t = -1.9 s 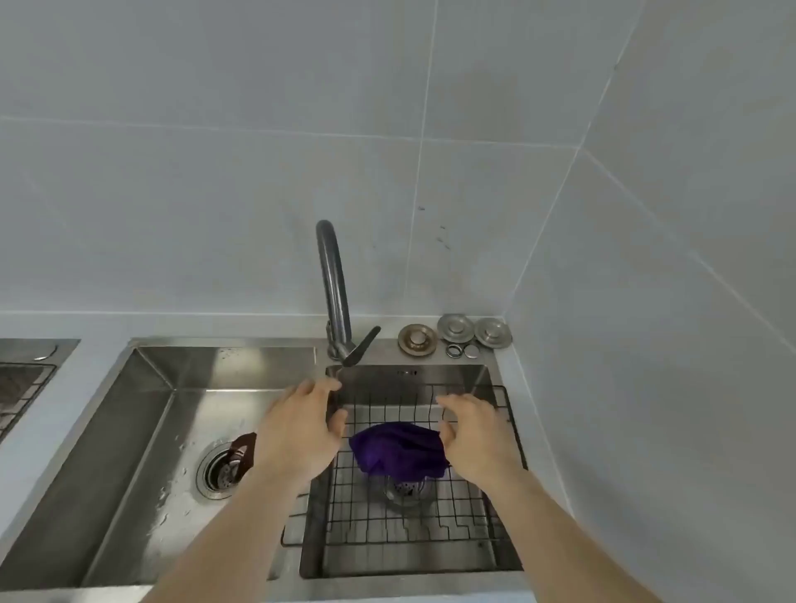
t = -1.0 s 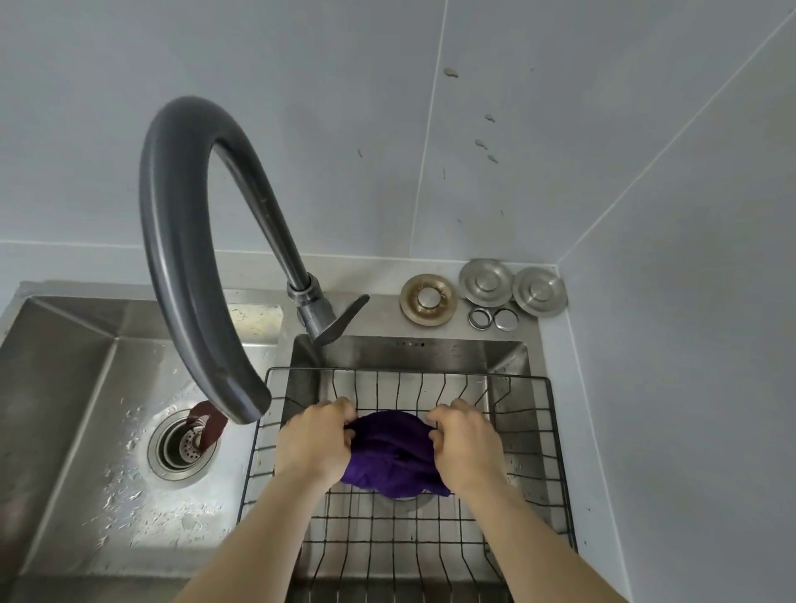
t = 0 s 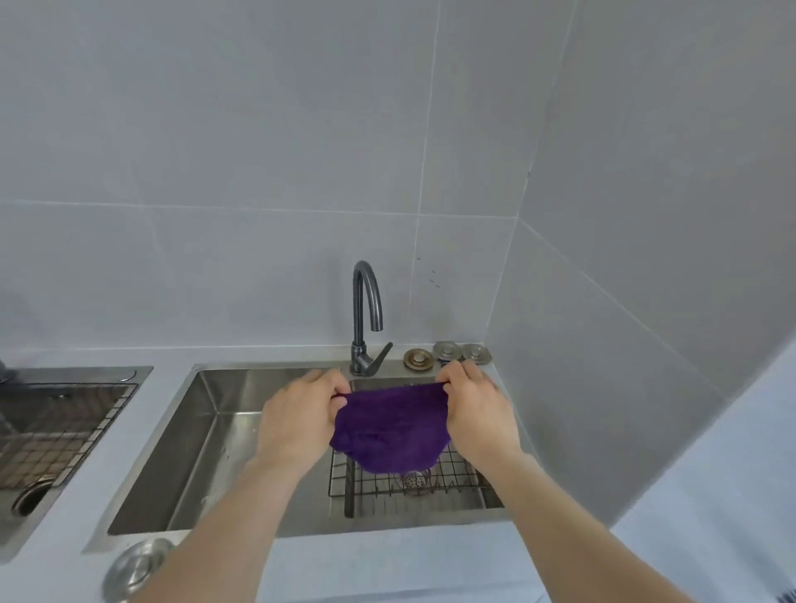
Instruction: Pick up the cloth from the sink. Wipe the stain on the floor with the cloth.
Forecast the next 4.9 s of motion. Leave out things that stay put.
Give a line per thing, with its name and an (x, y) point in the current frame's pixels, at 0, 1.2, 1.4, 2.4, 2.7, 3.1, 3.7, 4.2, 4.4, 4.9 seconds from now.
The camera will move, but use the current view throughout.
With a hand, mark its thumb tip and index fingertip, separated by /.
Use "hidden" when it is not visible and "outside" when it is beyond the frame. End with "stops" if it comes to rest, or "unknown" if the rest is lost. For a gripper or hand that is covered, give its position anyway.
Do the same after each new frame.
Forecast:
purple cloth: (391, 426) outside outside outside outside outside outside outside outside outside
left hand: (340, 392)/(348, 393) outside outside outside outside outside outside outside stops
right hand: (458, 391)/(441, 382) outside outside outside outside outside outside outside outside outside

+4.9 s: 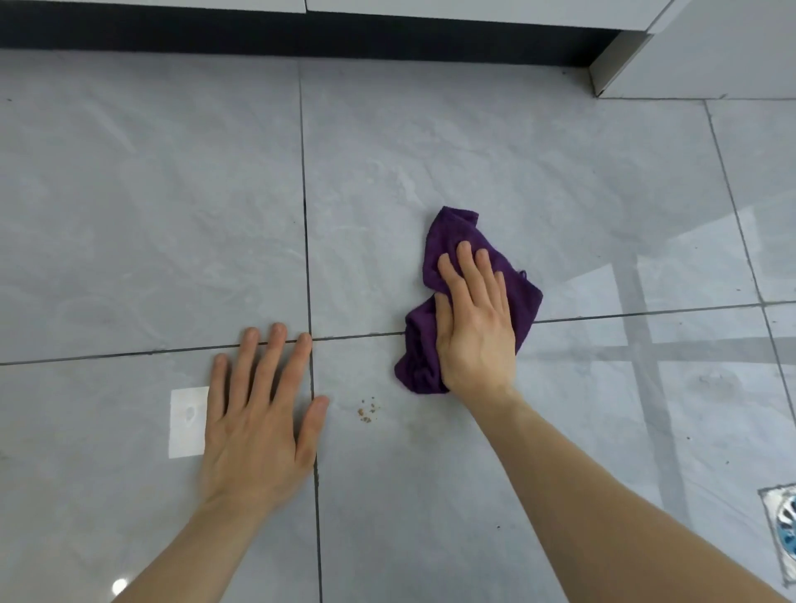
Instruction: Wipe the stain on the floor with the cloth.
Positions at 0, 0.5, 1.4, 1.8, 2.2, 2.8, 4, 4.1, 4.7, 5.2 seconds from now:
purple cloth: (464, 298) (485, 365) (480, 291) (372, 414) (375, 355) (450, 321) (432, 452) (424, 446) (421, 439) (422, 281)
right hand: (446, 294)/(448, 263) (471, 354)/(504, 344) (479, 280)/(466, 263) (328, 448)/(337, 388) (339, 383)/(346, 330) (425, 329)/(436, 290) (414, 375)/(456, 421) (406, 389)/(421, 405) (364, 427)/(407, 366) (399, 257)/(408, 233)

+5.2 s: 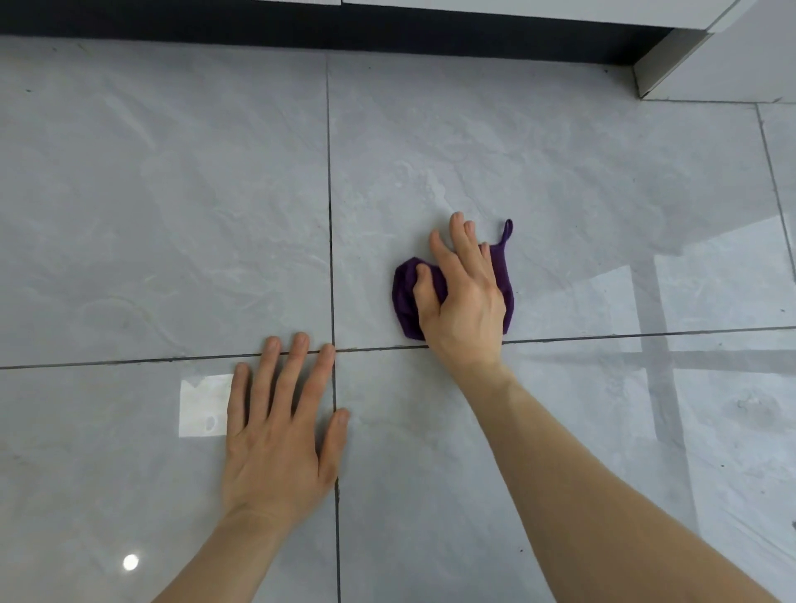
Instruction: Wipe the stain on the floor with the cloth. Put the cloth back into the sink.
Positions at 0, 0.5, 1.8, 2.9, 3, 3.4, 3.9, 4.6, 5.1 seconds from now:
purple cloth: (450, 292) (444, 278) (435, 472) (435, 493) (435, 508) (454, 571) hidden hidden hidden
left hand: (336, 411)/(318, 349) (337, 410)/(318, 348) (337, 410)/(317, 349) (419, 523)/(415, 480) (427, 533)/(417, 484) outside/(426, 567) unknown
right hand: (427, 267)/(437, 241) (408, 256)/(498, 218) (398, 498)/(433, 437) (461, 530)/(437, 485) (451, 538)/(435, 496) outside/(471, 555) unknown

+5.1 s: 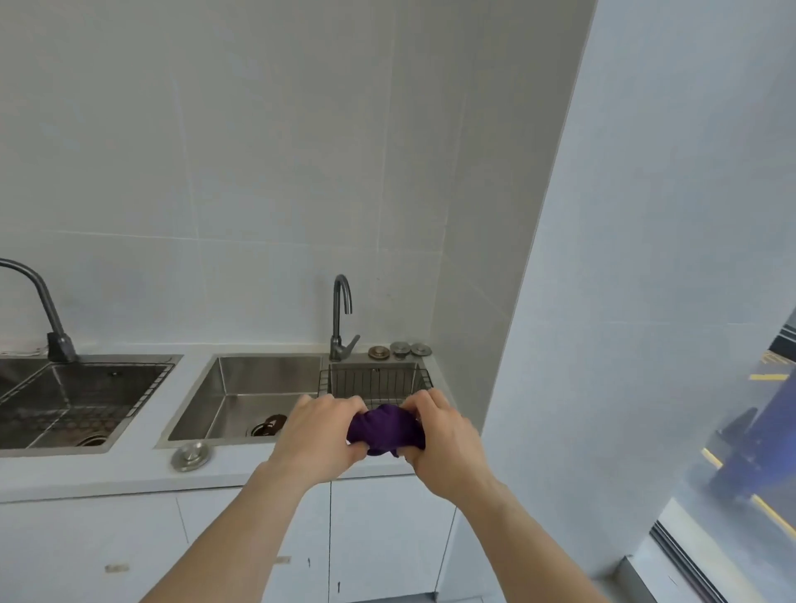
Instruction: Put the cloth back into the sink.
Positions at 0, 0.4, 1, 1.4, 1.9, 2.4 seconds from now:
purple cloth: (386, 429) (355, 381) (360, 360) (367, 375) (371, 398) (372, 379)
left hand: (369, 440)/(369, 419) (341, 391)/(336, 368) (348, 370)/(347, 350) (357, 379)/(357, 365) (360, 395)/(359, 389) (363, 373)/(355, 356)
right hand: (398, 448)/(402, 413) (376, 401)/(373, 369) (375, 370)/(367, 351) (380, 378)/(373, 367) (384, 396)/(379, 389) (377, 376)/(386, 363)

